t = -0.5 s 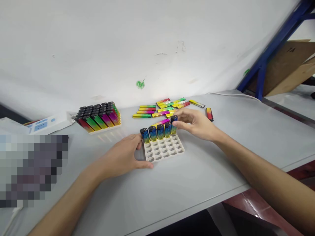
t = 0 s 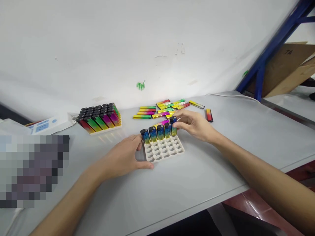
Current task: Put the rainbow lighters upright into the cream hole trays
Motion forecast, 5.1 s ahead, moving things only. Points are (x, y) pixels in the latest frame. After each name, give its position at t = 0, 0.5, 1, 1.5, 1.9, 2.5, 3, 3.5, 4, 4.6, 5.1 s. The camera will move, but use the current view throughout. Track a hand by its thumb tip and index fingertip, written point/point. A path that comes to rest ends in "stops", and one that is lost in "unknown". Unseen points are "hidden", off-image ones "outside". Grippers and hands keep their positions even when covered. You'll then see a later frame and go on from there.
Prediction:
cream hole tray: (163, 149) (163, 149) (161, 155) (161, 155) (161, 155) (161, 154) (161, 155) (161, 154) (161, 153) (165, 149) (164, 148)
silver and yellow lighter: (163, 127) (163, 127) (163, 127) (163, 127) (163, 127) (171, 120) (184, 120) (188, 115) (188, 114) (188, 111) (151, 142)
left hand: (154, 166)/(138, 152) (153, 166)/(138, 153) (149, 174)/(138, 155) (151, 176)/(139, 155) (151, 176)/(140, 155) (151, 175)/(142, 154) (152, 175)/(141, 155) (152, 175)/(141, 156) (153, 174)/(140, 155) (157, 167)/(140, 152) (160, 165)/(147, 151)
right hand: (172, 125)/(172, 120) (173, 138)/(171, 131) (176, 121)/(174, 120) (167, 126)/(165, 121) (167, 126)/(169, 122) (175, 122)/(178, 119) (178, 109)/(178, 117) (185, 105)/(190, 119) (185, 105)/(190, 120) (187, 102)/(184, 113) (152, 147)/(151, 141)

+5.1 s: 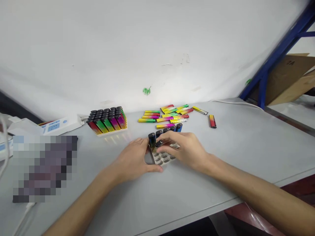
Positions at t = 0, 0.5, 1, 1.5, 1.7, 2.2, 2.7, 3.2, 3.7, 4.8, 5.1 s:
silver and yellow lighter: (178, 121) (178, 121) (178, 121) (187, 115) (193, 113) (193, 118) (193, 118) (194, 110) (162, 144) stops
left hand: (164, 169)/(151, 154) (164, 171)/(153, 155) (159, 173)/(148, 155) (159, 173)/(149, 156) (158, 173)/(148, 156) (159, 173)/(149, 156) (159, 174)/(150, 155) (161, 172)/(152, 153) stops
right hand: (157, 150)/(157, 144) (154, 148)/(161, 148) (185, 122)/(184, 119) (188, 112)/(191, 115) (190, 109)/(194, 113) (191, 109)/(195, 121) (191, 109)/(195, 122) (195, 103)/(195, 112) (162, 149)/(164, 142) (200, 111)/(204, 110) (202, 112)/(207, 114)

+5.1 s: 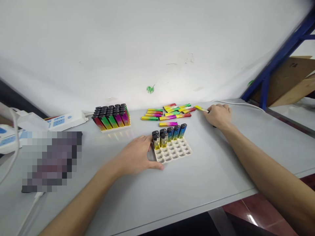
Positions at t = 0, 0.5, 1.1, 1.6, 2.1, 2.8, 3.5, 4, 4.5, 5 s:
silver and yellow lighter: (202, 109) (194, 115) (192, 118) (191, 118) (194, 118) (172, 138) stops
silver and yellow lighter: hidden hidden hidden hidden hidden (184, 109) (184, 109) (185, 107) (194, 113) (198, 118)
right hand: (204, 112)/(209, 113) (193, 106)/(189, 116) (188, 109)/(194, 123) (187, 109)/(193, 124) (191, 107)/(189, 121) (173, 142)/(175, 136) (187, 105)/(190, 108) (180, 108)/(189, 107) (187, 111)/(188, 111) (195, 108)/(199, 126)

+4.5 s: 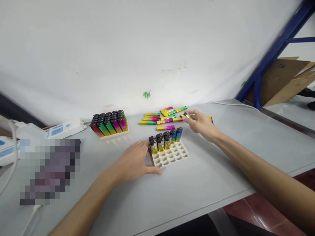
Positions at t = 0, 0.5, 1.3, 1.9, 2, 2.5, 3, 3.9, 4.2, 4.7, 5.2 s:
silver and yellow lighter: (189, 117) (193, 122) (192, 124) (194, 122) (193, 122) (177, 139) (175, 139) stops
silver and yellow lighter: (165, 113) (165, 113) (165, 113) (165, 113) (165, 113) (165, 113) (165, 113) (164, 112) (165, 106) (191, 122) (191, 126)
right hand: (183, 115)/(184, 114) (190, 112)/(195, 129) (189, 115)/(195, 130) (189, 116)/(191, 125) (192, 120)/(194, 126) (176, 139)/(180, 136) (173, 140)/(182, 144) (161, 113)/(171, 111) (165, 102)/(168, 101) (181, 124)/(181, 127) (186, 117)/(185, 124)

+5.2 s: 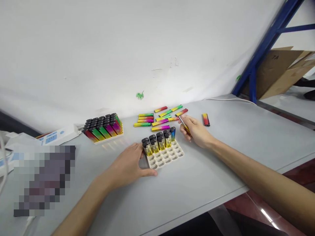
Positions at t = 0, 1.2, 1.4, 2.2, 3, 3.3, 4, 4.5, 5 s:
silver and yellow lighter: (185, 125) (186, 124) (186, 124) (176, 136) (177, 136) (175, 137) stops
red and yellow lighter: (174, 119) (174, 119) (174, 119) (174, 119) (174, 119) (174, 119) (174, 119) (179, 118) (183, 117)
right hand: (179, 116)/(179, 124) (184, 117)/(191, 131) (184, 112)/(181, 127) (176, 136)/(181, 135) (179, 135)/(183, 136) (176, 135)/(183, 139) (173, 136)/(182, 142) (184, 121)/(186, 116) (187, 111)/(190, 115)

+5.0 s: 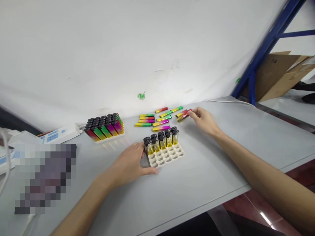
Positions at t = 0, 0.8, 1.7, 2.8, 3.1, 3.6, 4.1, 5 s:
red and yellow lighter: (184, 117) (190, 124) (190, 124) (151, 152) stops
red and yellow lighter: (206, 120) (206, 120) (206, 120) (206, 120) (206, 120) (205, 121) (180, 120) (190, 122)
right hand: (188, 111)/(190, 116) (186, 117)/(191, 128) (189, 113)/(187, 127) (151, 152)/(158, 152) (154, 146)/(169, 155) (203, 125)/(208, 122) (181, 111)/(183, 116) (187, 111)/(192, 126)

